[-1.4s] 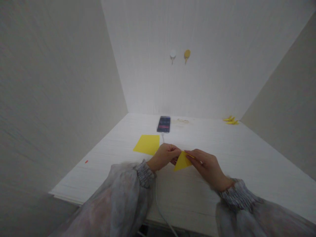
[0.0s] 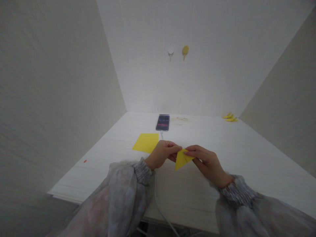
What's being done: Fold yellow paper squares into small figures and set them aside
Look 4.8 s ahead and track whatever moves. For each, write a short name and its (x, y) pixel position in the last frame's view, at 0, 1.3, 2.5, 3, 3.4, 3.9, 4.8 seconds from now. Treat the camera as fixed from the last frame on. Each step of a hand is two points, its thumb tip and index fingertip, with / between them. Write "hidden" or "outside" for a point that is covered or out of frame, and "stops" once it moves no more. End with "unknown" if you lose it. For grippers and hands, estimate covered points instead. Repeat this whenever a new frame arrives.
right hand: (192, 156)/(183, 154) (184, 153)/(181, 156) (184, 155)/(183, 161) (184, 153)/(184, 161) (185, 153)/(185, 161) (186, 154)/(184, 153) (189, 150)/(185, 155)

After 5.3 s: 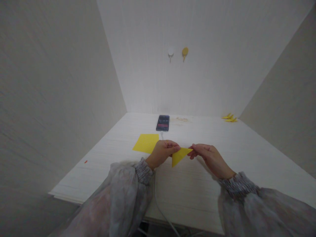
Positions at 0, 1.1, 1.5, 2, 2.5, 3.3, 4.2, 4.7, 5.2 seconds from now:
folded yellow paper: (179, 155) (177, 156) (182, 162) (183, 161) (185, 152) (186, 149) (185, 145) (184, 148) (185, 149)
left hand: (181, 148)/(181, 149) (179, 148)/(179, 151) (186, 152)/(186, 156) (184, 153)/(182, 156) (183, 144)/(183, 150) (183, 146)/(175, 142) (186, 147)/(181, 145) stops
right hand: (194, 145)/(188, 150) (193, 148)/(192, 152) (187, 154)/(186, 159) (188, 153)/(188, 157) (186, 151)/(186, 155) (188, 147)/(189, 155) (187, 150)/(187, 153) stops

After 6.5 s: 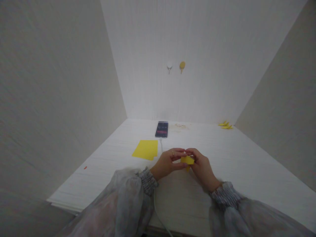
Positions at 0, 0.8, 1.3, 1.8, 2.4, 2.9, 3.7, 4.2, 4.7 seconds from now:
folded yellow paper: (187, 161) (184, 165) (182, 165) (183, 162) (183, 166) (182, 162) (181, 157) (178, 155) (180, 155)
left hand: (187, 165)/(188, 155) (182, 153)/(184, 156) (180, 153)/(182, 155) (184, 158)/(181, 153) (184, 160)/(174, 152) (181, 157)/(169, 149) (179, 154)/(168, 150) (176, 150)/(167, 145) (179, 153)/(173, 147)
right hand: (188, 159)/(185, 153) (189, 162)/(181, 158) (182, 155)/(180, 156) (184, 155)/(182, 156) stops

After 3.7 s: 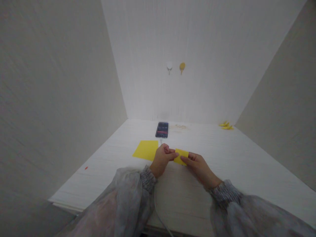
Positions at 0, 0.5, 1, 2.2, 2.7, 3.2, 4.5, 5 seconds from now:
left hand: (179, 153)/(168, 150) (176, 150)/(167, 145) (179, 153)/(173, 146) (180, 155)/(177, 153) (181, 158)/(180, 152) (181, 158)/(180, 152) (181, 155)/(179, 154) (182, 163)/(176, 161)

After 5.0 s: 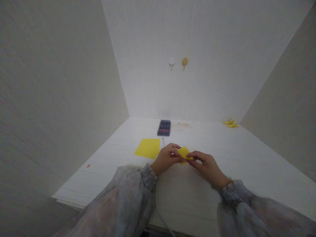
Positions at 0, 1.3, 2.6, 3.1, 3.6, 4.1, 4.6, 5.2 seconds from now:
folded yellow paper: (184, 154) (183, 163) stops
left hand: (185, 161)/(179, 159) (180, 163)/(182, 165) (179, 163)/(179, 164) (179, 163)/(179, 163) (178, 162)/(178, 162) (178, 161)/(179, 161) (179, 161)/(179, 162) (179, 162)/(181, 158)
right hand: (188, 161)/(186, 158) (190, 164)/(189, 167) stops

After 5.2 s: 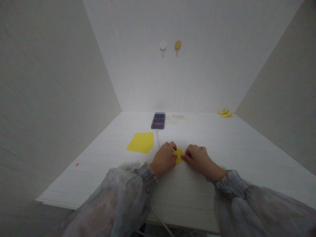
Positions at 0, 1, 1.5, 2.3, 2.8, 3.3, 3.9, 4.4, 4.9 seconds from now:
folded yellow paper: (178, 155) (178, 154) (178, 155) (179, 155) (180, 155) (180, 155) (182, 157) (182, 161) (183, 161)
left hand: (175, 155)/(177, 151) (179, 158)/(177, 161) (177, 159)/(174, 163) (177, 161)/(178, 161) (177, 161)/(177, 161) (178, 158)/(176, 159) (179, 160)/(182, 161) (180, 164)/(183, 163) (180, 168)/(184, 163)
right hand: (183, 155)/(186, 158) (183, 155)/(186, 157) (183, 155)/(186, 156) (187, 161)/(179, 160) (194, 160)/(187, 162) (193, 164)/(187, 166) (188, 161)/(182, 155) (188, 165)/(186, 166) (187, 162)/(187, 166)

